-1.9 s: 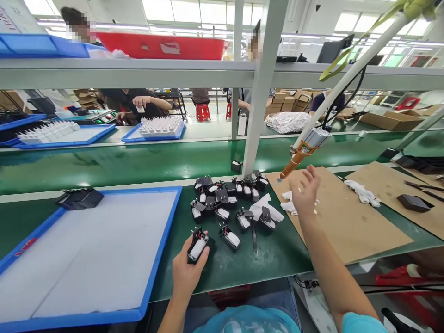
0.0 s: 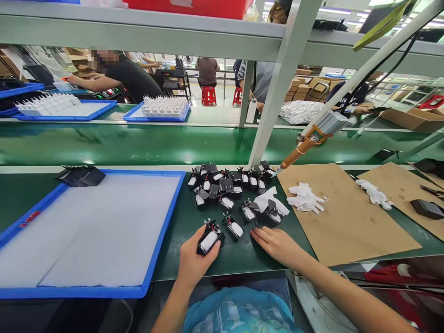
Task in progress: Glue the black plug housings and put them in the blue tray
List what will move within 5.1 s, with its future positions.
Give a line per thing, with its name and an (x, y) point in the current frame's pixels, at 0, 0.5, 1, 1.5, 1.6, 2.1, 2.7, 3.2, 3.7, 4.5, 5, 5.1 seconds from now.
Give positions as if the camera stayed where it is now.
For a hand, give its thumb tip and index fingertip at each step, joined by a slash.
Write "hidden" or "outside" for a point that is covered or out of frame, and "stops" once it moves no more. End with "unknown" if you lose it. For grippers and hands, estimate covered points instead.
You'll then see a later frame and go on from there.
gold glue dispenser gun: (311, 141) (311, 141) (311, 141) (311, 141) (311, 141) (311, 141) (311, 141) (311, 141) (311, 141) (323, 153) (346, 172) (354, 179)
black plug housing: (209, 240) (227, 251) (242, 263) (237, 265) (236, 265) (210, 255) (207, 247) (209, 250) (213, 251) (196, 260) (134, 203) (136, 202)
black tweezers: (257, 225) (310, 279) (297, 274) (284, 269) (285, 268) (296, 249) (286, 233) (280, 229) stops
left hand: (216, 241)/(213, 226) (235, 249)/(233, 226) (250, 274)/(247, 243) (248, 275)/(243, 243) (248, 277)/(242, 244) (217, 259)/(216, 240) (208, 236)/(214, 229) (212, 249)/(218, 242) (214, 250)/(217, 237) (190, 232)/(203, 229) (140, 200)/(133, 190) (143, 199)/(133, 188)
right hand: (263, 239)/(253, 235) (317, 287)/(323, 280) unknown

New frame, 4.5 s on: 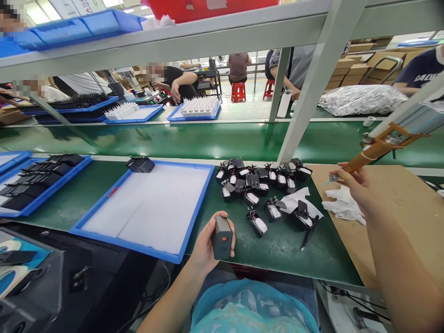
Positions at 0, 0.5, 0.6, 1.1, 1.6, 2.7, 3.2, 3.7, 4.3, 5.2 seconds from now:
gold glue dispenser gun: (378, 149) (420, 174) (437, 183) hidden hidden hidden hidden hidden hidden hidden
black plug housing: (222, 238) (174, 188) (175, 187) (173, 189) stops
black plug housing: (258, 224) (258, 224) (258, 224) (258, 224) (255, 237) (255, 242) (254, 239) (256, 232) (263, 231) (238, 229)
left hand: (217, 218)/(228, 218) (179, 186)/(174, 178) (180, 185)/(174, 176) (271, 236)/(249, 203) (260, 250)/(255, 217) (260, 247)/(257, 234) (256, 244)/(257, 230) (261, 237)/(257, 224) (270, 235)/(264, 218) (246, 232)/(246, 215)
right hand: (337, 171)/(339, 164) (358, 191)/(364, 183) (364, 192)/(366, 189) (366, 217)/(385, 218) (373, 238)/(326, 202) (349, 220)/(306, 199) (345, 216)/(300, 197) (337, 206)/(298, 193) (329, 209)/(292, 196) (354, 215)/(317, 198)

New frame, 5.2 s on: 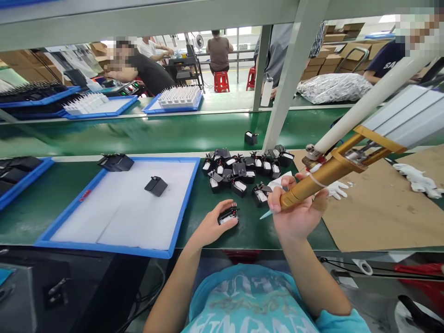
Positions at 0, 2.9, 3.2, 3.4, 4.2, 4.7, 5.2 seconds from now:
gold glue dispenser gun: (336, 167) (349, 176) (370, 144) (352, 136) (336, 116) stops
black plug housing: (250, 139) (250, 139) (250, 139) (250, 139) (180, 134) (202, 180) (200, 182)
left hand: (235, 219)/(235, 202) (219, 210)/(220, 202) (235, 209)/(230, 190) (215, 199)/(210, 179) (182, 138)/(180, 133) (205, 188)/(204, 172) (237, 229)/(233, 206)
right hand: (329, 188)/(297, 177) (323, 194)/(326, 185) (319, 175)/(325, 167) (314, 164)/(319, 156) (304, 170)/(318, 151) (311, 169)/(330, 151) (246, 222)/(240, 210)

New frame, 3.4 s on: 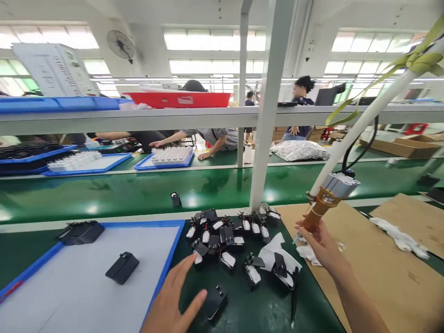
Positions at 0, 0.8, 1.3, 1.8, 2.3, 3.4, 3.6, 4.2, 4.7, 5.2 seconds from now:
gold glue dispenser gun: (321, 206) (300, 188) stops
black plug housing: (214, 303) (214, 303) (214, 303) (224, 321) outside (259, 322) (251, 325) (260, 330) outside outside
black plug housing: (176, 199) (168, 197) (183, 257) stops
left hand: (198, 286)/(194, 254) (169, 200)/(168, 194) (188, 265)/(188, 241) outside/(221, 294) outside/(233, 306) outside/(213, 305) (206, 328)/(203, 299) (205, 324)/(202, 295) outside/(244, 303) outside/(240, 300)
right hand: (300, 228)/(302, 217) (293, 233)/(301, 211) (299, 233)/(310, 213) (238, 324)/(229, 301) (238, 316)/(232, 316) outside/(258, 329) outside/(250, 329) outside/(276, 329) (259, 319)/(251, 308) (250, 329)/(240, 331)

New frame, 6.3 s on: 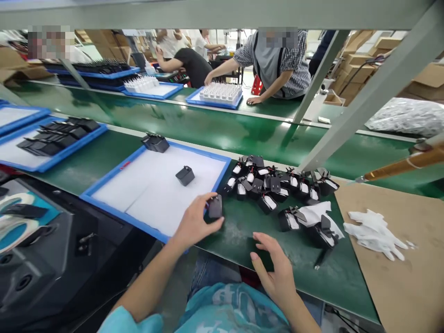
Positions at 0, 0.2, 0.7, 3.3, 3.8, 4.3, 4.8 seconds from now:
gold glue dispenser gun: (427, 157) (427, 157) (427, 157) (427, 157) (433, 156) outside outside
black plug housing: (214, 208) (199, 187) (192, 176) hidden hidden hidden hidden
black plug housing: (230, 184) (230, 184) (230, 184) (230, 184) (224, 197) (236, 235) (252, 242)
left hand: (220, 217)/(218, 195) (201, 195)/(205, 178) (197, 180)/(197, 172) (230, 182)/(231, 170) (234, 197)/(229, 190) (232, 241)/(237, 221) (251, 251)/(262, 231)

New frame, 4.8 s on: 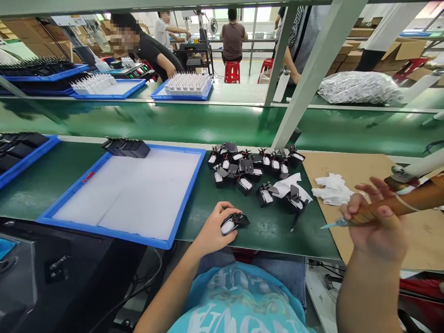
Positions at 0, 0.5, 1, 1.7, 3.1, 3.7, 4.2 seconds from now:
gold glue dispenser gun: (420, 197) (389, 184) (362, 171) (360, 161) (349, 165) (373, 168) (406, 182)
black plug housing: (233, 223) (239, 222) (235, 224) (243, 218) (250, 216) (242, 211) (244, 215)
left hand: (233, 232)/(241, 211) (241, 228)/(245, 214) (239, 230)/(238, 216) (248, 223)/(243, 210) (254, 222)/(250, 210) (246, 210)/(254, 203) (246, 215)/(249, 201)
right hand: (370, 203)/(370, 181) (329, 201)/(319, 183) (314, 197)/(297, 174) (323, 190)/(294, 176) (340, 195)/(296, 171) (354, 193)/(318, 176) (373, 206)/(336, 188)

